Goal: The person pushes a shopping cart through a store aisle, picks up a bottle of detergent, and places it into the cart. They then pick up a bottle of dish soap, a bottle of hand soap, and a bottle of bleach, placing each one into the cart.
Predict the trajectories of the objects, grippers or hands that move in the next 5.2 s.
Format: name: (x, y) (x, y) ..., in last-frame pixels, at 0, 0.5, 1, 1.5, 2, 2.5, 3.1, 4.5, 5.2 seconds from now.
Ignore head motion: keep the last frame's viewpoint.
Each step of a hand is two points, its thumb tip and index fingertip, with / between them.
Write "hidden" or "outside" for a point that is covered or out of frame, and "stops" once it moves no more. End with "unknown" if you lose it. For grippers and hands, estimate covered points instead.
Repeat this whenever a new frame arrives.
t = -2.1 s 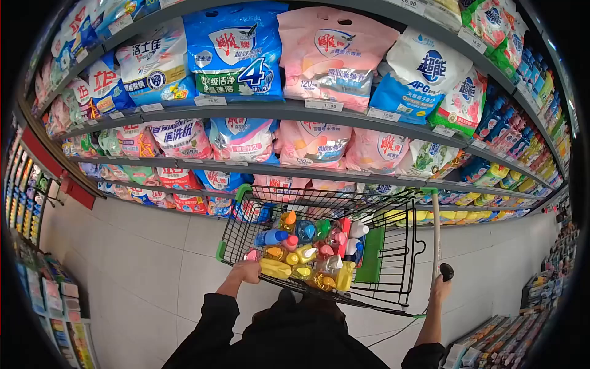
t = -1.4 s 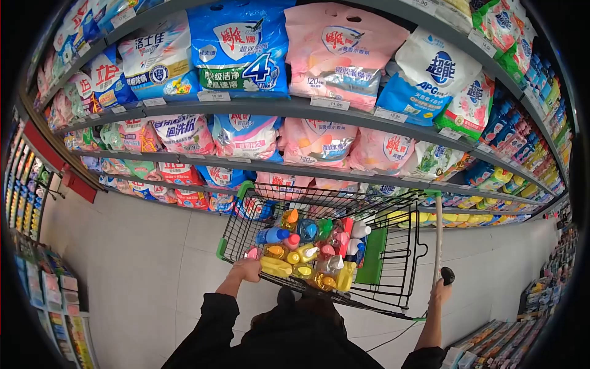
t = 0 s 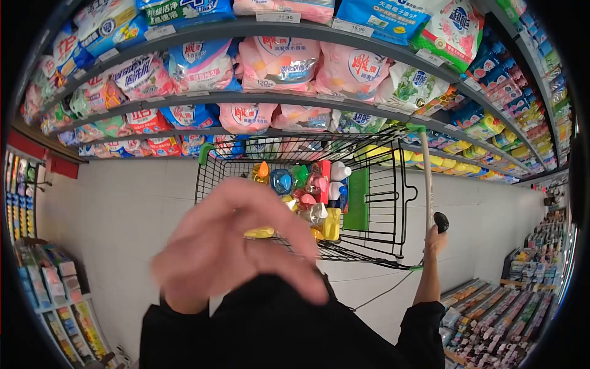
black wire shopping cart with green trim: (318, 196) (326, 211) (345, 223) (380, 236) (376, 227) (391, 210) (424, 208) (472, 192) (487, 189)
black handheld barcode scanner: (441, 222) (442, 228) (442, 250) (445, 258) (453, 243) (464, 237) (481, 234) (502, 221) (509, 210)
right hand: (436, 226)/(438, 231) (437, 231)/(438, 235) (436, 254)/(439, 256) (440, 263)/(443, 266) (447, 249)/(449, 252) (460, 241)/(461, 244) (477, 238)/(478, 241) (501, 222)/(500, 226) (509, 211)/(507, 215)

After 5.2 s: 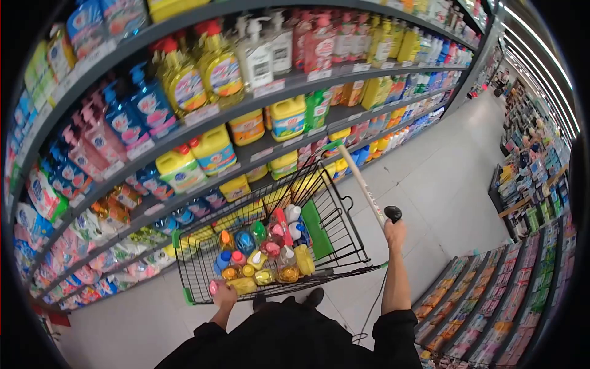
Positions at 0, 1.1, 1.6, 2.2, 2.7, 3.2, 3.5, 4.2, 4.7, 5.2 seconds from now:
black wire shopping cart with green trim: (275, 238) (305, 212) (318, 202) (333, 196) (340, 199) stops
black handheld barcode scanner: (393, 214) (413, 178) (423, 172) (425, 171) (422, 167) (438, 179) (464, 180) (457, 148) (444, 117) (451, 139)
blue bottle with dark blue cap: (222, 261) (222, 261) (271, 223) (280, 216) (294, 206) (439, 157) (476, 167) (484, 134) (456, 90) (445, 52)
left hand: (231, 286)/(228, 288) (270, 255)/(266, 259) (273, 227)/(263, 220) (289, 218)/(282, 209) (304, 198)/(294, 200) (453, 143)/(451, 140) (483, 159)/(480, 154) (489, 136)/(485, 131) (462, 87)/(457, 83) (452, 49)/(449, 45)
right hand: (390, 219)/(395, 224) (411, 182)/(415, 186) (421, 175)/(425, 177) (424, 175)/(427, 179) (422, 171)/(422, 176) (436, 178)/(433, 181) (465, 178)/(457, 177) (459, 153)/(454, 154) (443, 115)/(442, 118) (450, 140)/(451, 142)

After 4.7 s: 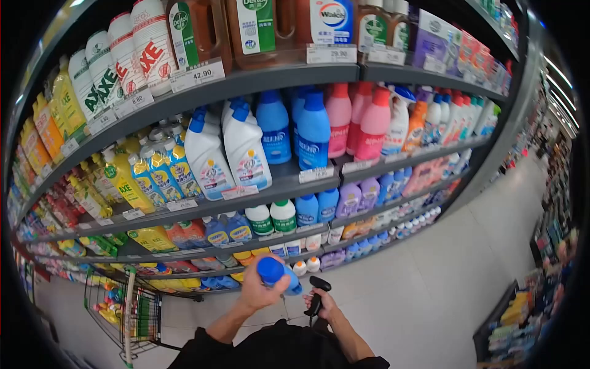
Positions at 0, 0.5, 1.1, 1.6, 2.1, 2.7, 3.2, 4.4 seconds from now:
black handheld barcode scanner: (319, 290) (376, 304) (387, 276) (394, 252) (372, 272) (376, 267) hidden (132, 309)
blue bottle with dark blue cap: (279, 277) (277, 140) (286, 133) (289, 139) (287, 141) (282, 141) (282, 141) hidden
left hand: (288, 280)/(278, 261) (289, 129)/(274, 114) (297, 114)/(285, 104) (295, 111)/(272, 98) (297, 118)/(267, 104) (295, 214)/(282, 201) outside (134, 362)/(121, 358)
right hand: (313, 287)/(311, 292) (369, 307)/(371, 311) (373, 285)/(375, 286) (387, 257)/(387, 258) (372, 275)/(374, 278) (372, 284)/(377, 284) (326, 301)/(334, 300) (136, 312)/(129, 305)

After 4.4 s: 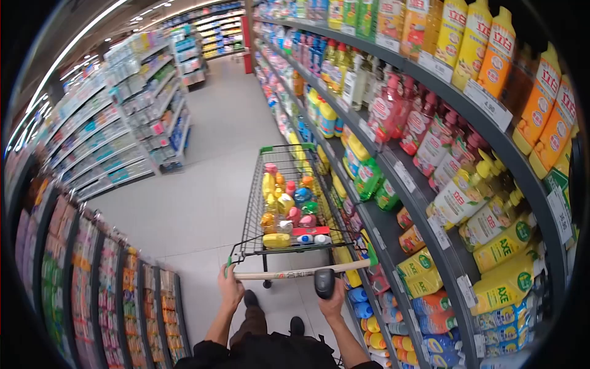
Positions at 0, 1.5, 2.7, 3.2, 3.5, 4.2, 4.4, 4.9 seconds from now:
black handheld barcode scanner: (324, 283) (320, 251) (327, 259) (327, 258) (327, 259) (329, 257) stops
left hand: (239, 281)/(234, 263) (251, 223)/(249, 224) (263, 185)/(261, 184) (264, 181)/(264, 182) (264, 179)/(264, 180) stops
right hand: (323, 290)/(329, 279) (309, 266)/(322, 261) (315, 264)/(323, 265) (314, 263)/(326, 263) (313, 262)/(326, 265) (316, 261)/(323, 264) stops

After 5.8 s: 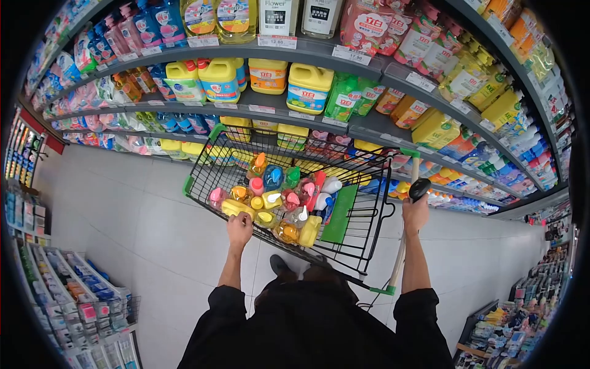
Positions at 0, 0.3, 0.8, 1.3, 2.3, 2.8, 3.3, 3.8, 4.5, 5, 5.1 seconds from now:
black wire shopping cart with green trim: (293, 196) (295, 199) (300, 197) (315, 193) (337, 192) (340, 193) (311, 192) (301, 193) (310, 190) (314, 188) (315, 188)
black handheld barcode scanner: (419, 189) (423, 191) (424, 192) (425, 192) (427, 194) (427, 195) (428, 198) (427, 201) (428, 194) stops
clear pump bottle with white label: (297, 218) (297, 218) (297, 218) (301, 221) (296, 220) (293, 224) (305, 199) (330, 19) (317, 15) (312, 18) (312, 18)
left hand: (248, 217)/(248, 218) (250, 220)/(251, 221) (270, 230)/(266, 229) (315, 222)/(311, 207) (311, 218)/(304, 210) (313, 217)/(311, 215) (307, 202)/(309, 186) outside outside outside outside
right hand: (409, 199)/(421, 197) (410, 198)/(424, 198) (409, 198)/(425, 197) (412, 197)/(424, 198) (412, 198)/(425, 200) (411, 200)/(427, 204) (412, 202)/(429, 204) (410, 205)/(426, 208) (411, 199)/(427, 203) stops

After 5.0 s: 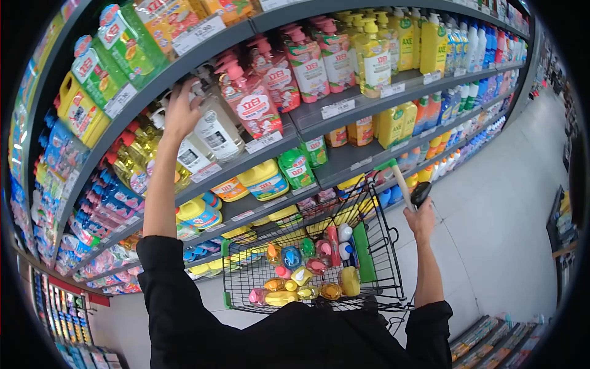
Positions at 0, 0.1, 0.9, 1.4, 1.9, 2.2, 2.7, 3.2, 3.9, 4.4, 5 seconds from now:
left hand: (199, 99)/(195, 80) (197, 100)/(190, 82) (310, 290)/(311, 285) (315, 291)/(315, 289) (314, 289)/(315, 287) (314, 289)/(315, 287) (314, 289)/(315, 288) (286, 290)/(285, 284) (278, 293)/(267, 289) (286, 296)/(278, 298) (290, 303)/(280, 297)

